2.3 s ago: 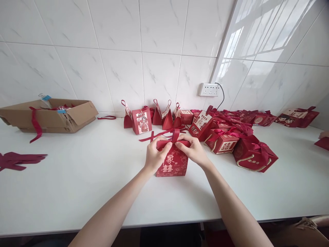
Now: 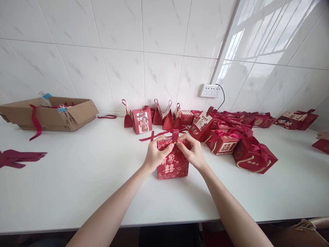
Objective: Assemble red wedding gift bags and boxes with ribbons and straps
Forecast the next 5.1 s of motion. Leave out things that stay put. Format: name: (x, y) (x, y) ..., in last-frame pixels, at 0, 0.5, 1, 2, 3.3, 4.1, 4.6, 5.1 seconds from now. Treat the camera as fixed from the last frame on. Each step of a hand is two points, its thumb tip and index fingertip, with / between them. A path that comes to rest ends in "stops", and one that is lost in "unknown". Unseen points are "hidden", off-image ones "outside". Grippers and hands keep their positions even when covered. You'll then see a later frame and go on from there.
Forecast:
red wedding gift bag with gold characters and loop strap: (173, 161) (172, 160) (165, 150) (171, 156) (173, 161) (173, 156) stops
left hand: (173, 143)/(171, 145) (173, 143)/(171, 144) (164, 137)/(165, 136) (170, 141)/(169, 140) (171, 144)/(172, 143) (170, 140)/(170, 142) (171, 143)/(171, 145) (171, 142)/(170, 144)
right hand: (178, 141)/(179, 145) (178, 140)/(179, 144) (168, 145)/(169, 135) (176, 142)/(176, 138) unknown

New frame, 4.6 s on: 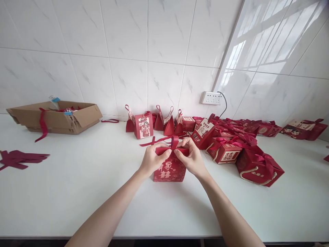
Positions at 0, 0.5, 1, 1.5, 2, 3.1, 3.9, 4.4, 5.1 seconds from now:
right hand: (177, 149)/(183, 148) (177, 148)/(183, 147) (178, 151)/(182, 146) (177, 150)/(183, 147) (176, 150)/(172, 150) (177, 151)/(175, 153) stops

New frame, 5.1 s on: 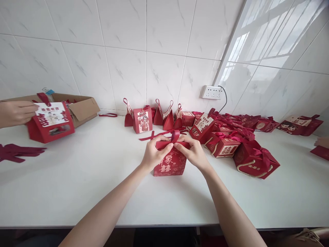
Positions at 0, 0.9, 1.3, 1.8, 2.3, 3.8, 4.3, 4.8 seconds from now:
right hand: (175, 143)/(174, 146) (175, 130)/(175, 133) (176, 140)/(176, 139) (175, 142)/(172, 143) (175, 144)/(176, 147) (174, 136)/(172, 137) stops

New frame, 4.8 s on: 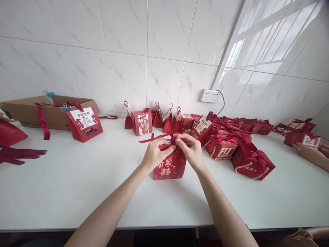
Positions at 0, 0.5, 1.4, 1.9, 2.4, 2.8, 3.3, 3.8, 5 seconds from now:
left hand: (175, 145)/(173, 150) (172, 144)/(171, 147) (171, 145)/(170, 146) (171, 144)/(167, 142) (171, 145)/(176, 142) stops
right hand: (175, 139)/(174, 139) (175, 146)/(175, 146) stops

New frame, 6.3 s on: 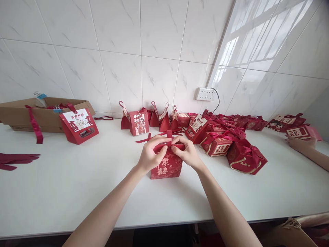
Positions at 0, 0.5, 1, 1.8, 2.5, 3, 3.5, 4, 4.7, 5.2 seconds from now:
red wedding gift bag with gold characters and loop strap: (167, 162) (167, 162) (167, 162) (167, 161) (173, 168) (173, 168) (171, 164) (170, 165) (171, 166) (168, 165)
left hand: (167, 146)/(172, 141) (165, 147)/(172, 142) (166, 146)/(172, 142) (166, 145)/(164, 137) (166, 147)/(157, 156) (166, 148)/(158, 158) (169, 142)/(169, 143) (169, 144)/(169, 144) (168, 143)/(168, 144) (165, 142)/(165, 142)
right hand: (172, 146)/(172, 147) (173, 147)/(172, 147) (172, 146)/(172, 147) (171, 144)/(171, 145) (181, 138)/(179, 143) (177, 141)/(179, 144) (174, 141)/(174, 144) (175, 144)/(172, 144) (175, 146)/(173, 138) (172, 146)/(171, 145)

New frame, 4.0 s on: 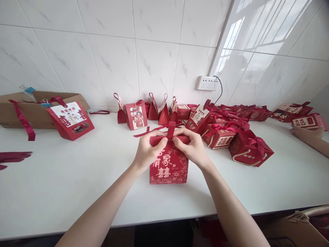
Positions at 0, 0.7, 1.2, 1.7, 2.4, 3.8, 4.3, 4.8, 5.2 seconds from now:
red wedding gift bag with gold characters and loop strap: (169, 161) (170, 162) (167, 161) (167, 162) (167, 161) (168, 163) (175, 170) (196, 184) (169, 159)
left hand: (168, 138)/(168, 138) (166, 137)/(167, 138) (163, 136)/(163, 136) (163, 136)/(163, 137) (163, 137)/(163, 138) (169, 142)/(169, 143) (156, 139)/(172, 140) (161, 135)/(169, 142) (165, 135)/(164, 136)
right hand: (173, 138)/(170, 138) (174, 140)/(172, 132) (170, 140)/(170, 139) (171, 139)/(170, 140) (171, 137)/(171, 134) (175, 132)/(175, 140) (195, 122)/(189, 134) (192, 123)/(181, 136) (177, 128)/(184, 141)

